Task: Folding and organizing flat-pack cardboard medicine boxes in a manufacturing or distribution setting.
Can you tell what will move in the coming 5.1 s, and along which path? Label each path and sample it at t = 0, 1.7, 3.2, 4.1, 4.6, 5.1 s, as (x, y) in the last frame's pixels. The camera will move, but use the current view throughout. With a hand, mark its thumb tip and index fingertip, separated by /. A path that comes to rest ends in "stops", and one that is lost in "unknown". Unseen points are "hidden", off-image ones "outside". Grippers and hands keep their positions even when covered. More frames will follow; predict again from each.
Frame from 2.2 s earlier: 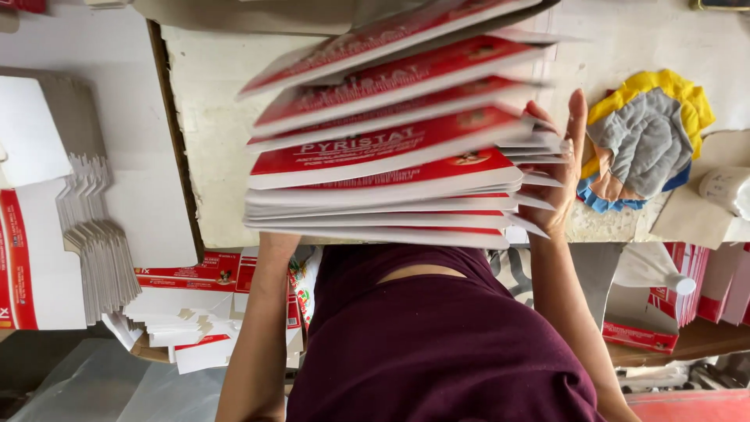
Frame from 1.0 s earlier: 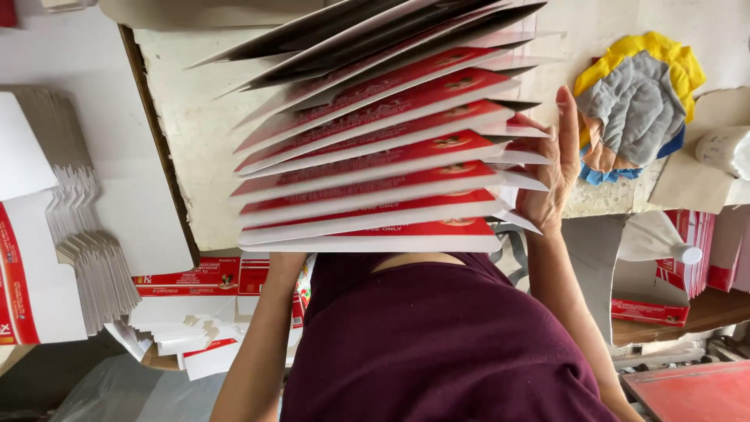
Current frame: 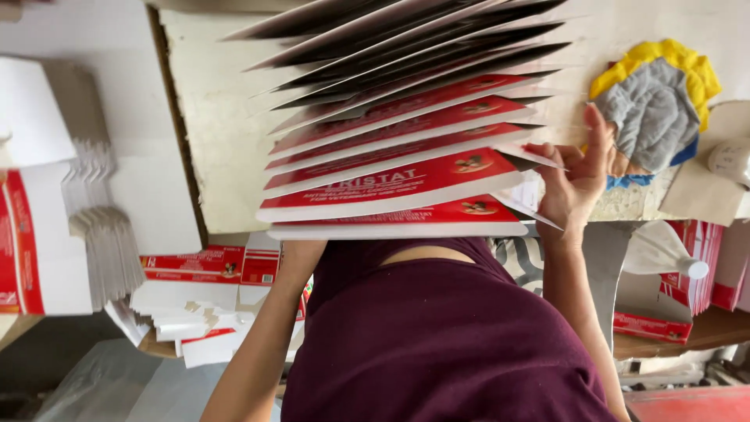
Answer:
stack of red and white flat medicine cartons: (404, 129) (355, 267) (329, 193) (356, 133) (341, 174) (328, 149)
left hand: (333, 212)/(326, 197) (324, 221)/(295, 208) (344, 187)/(297, 147) (355, 172)/(305, 131) (347, 168)/(337, 134) (298, 215)/(281, 192)

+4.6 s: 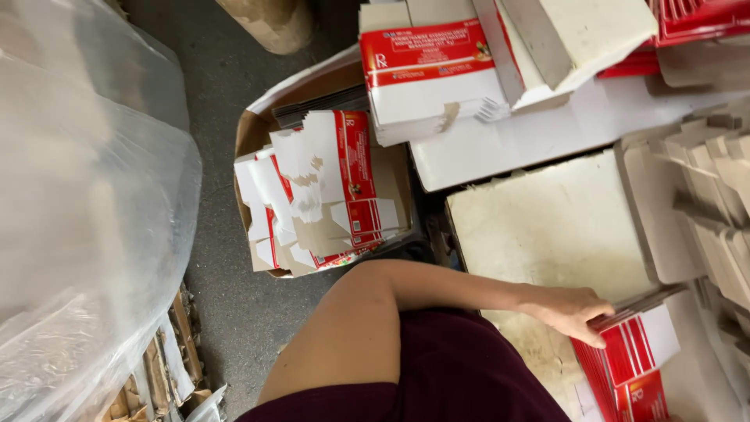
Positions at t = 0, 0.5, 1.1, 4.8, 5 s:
stack of red and white flat medicine cartons: (645, 363) outside stops
stack of red and white flat medicine cartons: hidden hidden hidden (627, 92) (630, 186)
left hand: (604, 346)/(601, 323) (546, 303)/(563, 288) (531, 295)/(548, 285) outside (518, 113)/(525, 94)

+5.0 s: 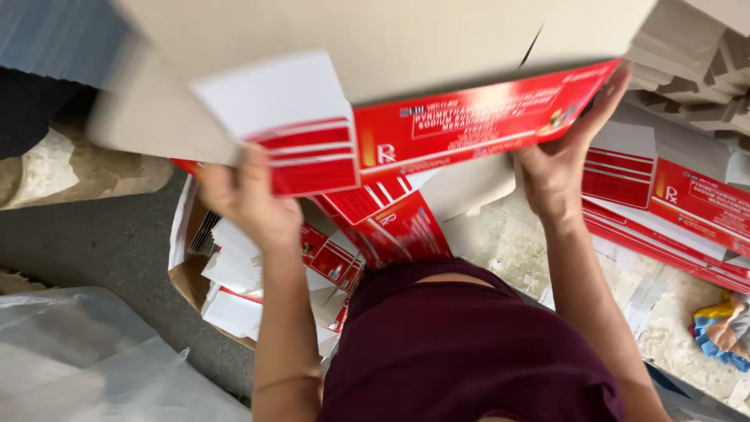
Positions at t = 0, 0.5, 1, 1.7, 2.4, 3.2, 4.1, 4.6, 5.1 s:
stack of red and white flat medicine cartons: (387, 100) (405, 184) (395, 139) (397, 150) (430, 137) (441, 154) (443, 158) (432, 174) (423, 162)
left hand: (253, 148)/(237, 136) (299, 167)/(302, 145) (323, 146)/(324, 130) (336, 143)/(321, 112) (341, 172)/(317, 119) (332, 153)/(314, 103) (352, 144)/(349, 130) (277, 127)/(307, 110) (294, 123)/(336, 99)
right hand: (516, 150)/(627, 85) (464, 260)/(477, 223) (549, 147)/(599, 135) (483, 192)/(545, 141) (510, 177)/(610, 91) (573, 157)/(643, 122) (552, 196)/(616, 165) (528, 184)/(580, 132) unknown

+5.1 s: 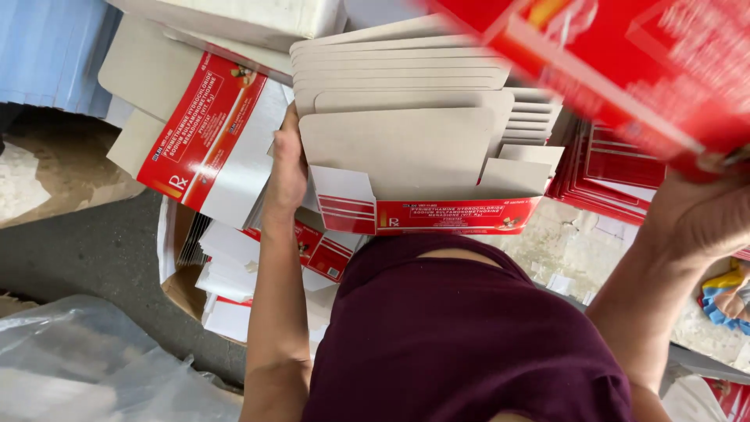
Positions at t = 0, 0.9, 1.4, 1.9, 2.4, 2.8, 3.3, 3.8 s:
stack of red and white flat medicine cartons: (416, 147) (431, 165) (453, 168) (449, 160) (446, 150) stops
left hand: (267, 130)/(311, 89) (286, 175)/(327, 146) (329, 145)/(342, 100) (328, 178)/(329, 132) (319, 188)/(321, 162) (331, 184)/(343, 154) (334, 199)/(336, 169) (334, 197)/(339, 159)

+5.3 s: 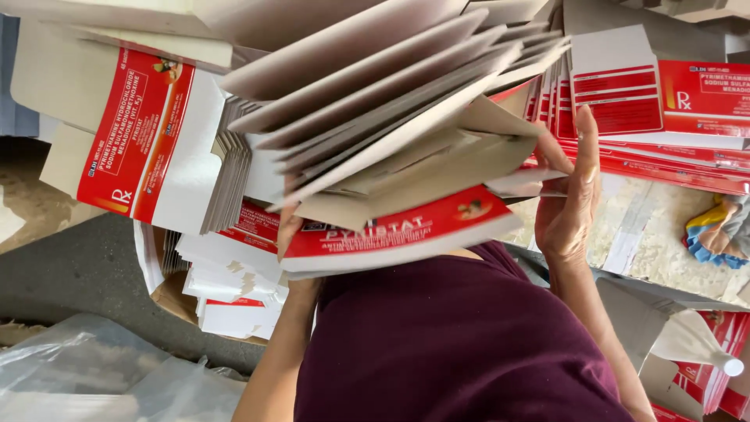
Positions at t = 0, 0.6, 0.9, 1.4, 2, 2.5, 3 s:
stack of red and white flat medicine cartons: (398, 147) (393, 127) (380, 104) (377, 82) (387, 170) (347, 132) (644, 166)
left hand: (297, 215)/(293, 171) (291, 244)/(263, 177) (326, 177)/(272, 156) (323, 129)/(234, 98) (330, 195)/(231, 163) (206, 205)/(167, 191) (476, 253)/(475, 214)
right hand: (596, 173)/(600, 122) (585, 189)/(617, 134) (573, 83)/(613, 48) (552, 54)/(595, 32) (568, 86)/(558, 52) (691, 56)/outside outside

